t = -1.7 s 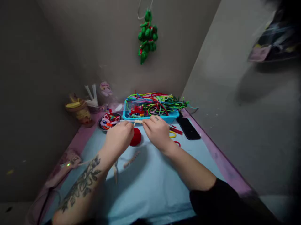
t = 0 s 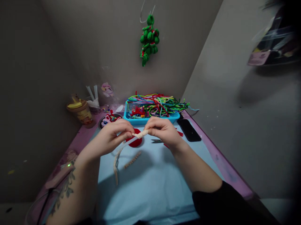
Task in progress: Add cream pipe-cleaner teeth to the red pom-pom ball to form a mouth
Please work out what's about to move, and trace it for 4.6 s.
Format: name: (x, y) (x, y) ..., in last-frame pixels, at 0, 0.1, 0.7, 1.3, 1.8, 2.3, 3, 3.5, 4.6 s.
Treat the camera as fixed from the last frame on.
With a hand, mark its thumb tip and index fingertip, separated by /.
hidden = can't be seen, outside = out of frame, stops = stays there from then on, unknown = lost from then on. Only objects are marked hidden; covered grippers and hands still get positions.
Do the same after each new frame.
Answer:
cream pipe cleaner: (142, 134) (142, 131) (141, 119) (140, 119) (139, 122) (138, 125) (137, 131) (139, 134) (142, 119)
translucent glue stick: (133, 139) (130, 136) (132, 118) (132, 118) (133, 122) (133, 126) (131, 133) (130, 139) (132, 119)
left hand: (133, 134)/(133, 139) (133, 131)/(133, 136) (137, 123)/(138, 125) (136, 126)/(138, 128) (133, 129)/(131, 132) (131, 128)/(128, 132) (129, 127)/(129, 129) (130, 128)/(131, 132) (138, 127)/(138, 131)
right hand: (144, 130)/(144, 133) (145, 128)/(145, 131) (148, 119)/(148, 122) (149, 120)/(146, 122) (146, 122)/(145, 124) (145, 124)/(144, 126) (145, 126)/(142, 130) (147, 129)/(145, 132) (148, 119)/(148, 121)

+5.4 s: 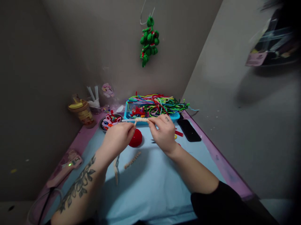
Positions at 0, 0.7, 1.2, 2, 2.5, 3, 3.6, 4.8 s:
cream pipe cleaner: (141, 119) (138, 123) (136, 131) (138, 129) (139, 119) (140, 119) (139, 122) (139, 124)
translucent glue stick: (132, 120) (132, 123) (130, 133) (128, 131) (129, 119) (130, 118) (128, 121) (128, 125)
left hand: (134, 128)/(133, 133) (129, 126)/(125, 132) (128, 128)/(126, 132) (130, 126)/(127, 133) (132, 123)/(131, 130) (138, 124)/(137, 120) (138, 122)/(136, 123) (136, 125)/(136, 124)
right hand: (150, 120)/(147, 122) (148, 123)/(145, 125) (144, 126)/(141, 130) (144, 127)/(145, 128) (147, 120)/(148, 121) (151, 121)/(147, 122) (151, 124)/(145, 123) (150, 125)/(145, 124)

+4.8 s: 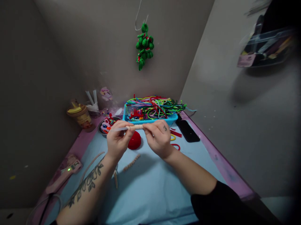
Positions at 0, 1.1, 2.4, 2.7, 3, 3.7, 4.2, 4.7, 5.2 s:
translucent glue stick: (126, 128) (128, 124) (134, 129) (131, 126) (134, 122) (136, 124) (137, 125) (134, 126) (135, 134)
left hand: (133, 128)/(133, 127) (124, 125)/(125, 123) (133, 132)/(134, 130) (132, 129)/(132, 122) (135, 129)/(137, 127) (136, 129)/(138, 129) (137, 129)/(138, 130) (132, 132)/(133, 133) (132, 133)/(131, 134)
right hand: (147, 128)/(142, 127) (145, 124)/(141, 122) (138, 132)/(134, 127) (142, 128)/(138, 129) (146, 125)/(143, 127) (145, 126)/(143, 128) (146, 124)/(147, 131) (142, 125)/(142, 127) (139, 132)/(140, 133)

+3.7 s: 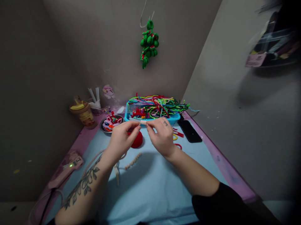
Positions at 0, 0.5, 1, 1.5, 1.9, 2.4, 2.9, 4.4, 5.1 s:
cream pipe cleaner: (143, 122) (144, 124) (141, 124) (140, 131) (141, 133) (143, 124) (143, 122) (143, 126) (144, 120)
translucent glue stick: (139, 122) (140, 123) (137, 124) (137, 132) (134, 137) (138, 125) (137, 122) (140, 124) (138, 117)
left hand: (139, 127)/(141, 127) (140, 128)/(141, 128) (135, 131)/(135, 132) (134, 131)/(133, 132) (134, 128)/(134, 130) (135, 128)/(137, 131) (141, 125)/(141, 131) (141, 127)/(140, 125) (140, 127)/(140, 127)
right hand: (148, 124)/(146, 126) (149, 123)/(150, 130) (145, 124)/(145, 126) (142, 130)/(142, 132) (142, 130)/(141, 133) (145, 124)/(146, 125) (149, 122)/(147, 124) (145, 126)/(143, 128) (150, 122)/(149, 125)

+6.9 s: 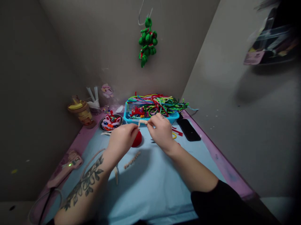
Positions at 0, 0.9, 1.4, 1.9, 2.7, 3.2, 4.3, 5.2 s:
cream pipe cleaner: (142, 122) (139, 135) (141, 124) (141, 123) (139, 120) (130, 115) (132, 116) (103, 123)
translucent glue stick: (135, 121) (132, 137) (135, 124) (136, 123) (132, 118) (128, 114) (128, 115) (127, 134)
left hand: (137, 129)/(138, 130) (133, 128)/(132, 133) (136, 127)/(134, 132) (138, 125)/(137, 131) (132, 118)/(132, 121) (119, 113)/(121, 111) (125, 118)/(118, 110) (84, 122)/(103, 128)
right hand: (149, 122)/(149, 126) (144, 133)/(149, 136) (142, 126)/(149, 126) (147, 123)/(149, 128) (141, 125)/(143, 119) (149, 119)/(146, 120) (151, 118)/(149, 118) (133, 138)/(133, 139)

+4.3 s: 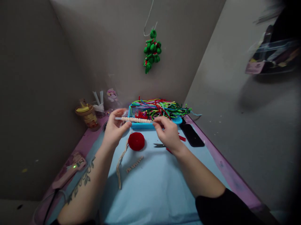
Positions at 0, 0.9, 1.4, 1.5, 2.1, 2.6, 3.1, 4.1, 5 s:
cream pipe cleaner: (137, 120) (109, 126) (121, 132) (124, 133) (128, 136) (134, 123) (141, 126) (144, 128) (139, 137)
translucent glue stick: (133, 119) (131, 137) (121, 132) (122, 132) (122, 133) (130, 122) (139, 124) (141, 126) (135, 139)
left hand: (130, 122)/(123, 114) (91, 125)/(109, 131) (100, 125)/(113, 133) (100, 124)/(114, 130) (102, 123)/(113, 130) (125, 118)/(121, 110) (143, 130)/(142, 125) (144, 135)/(142, 136) (137, 133)/(136, 136)
right hand: (155, 123)/(153, 123) (137, 142)/(137, 143) (136, 141)/(137, 144) (137, 140)/(136, 145) (136, 140)/(137, 148) (146, 128)/(146, 137) (146, 129)/(143, 127) (147, 127)/(147, 130) (143, 137)/(143, 139)

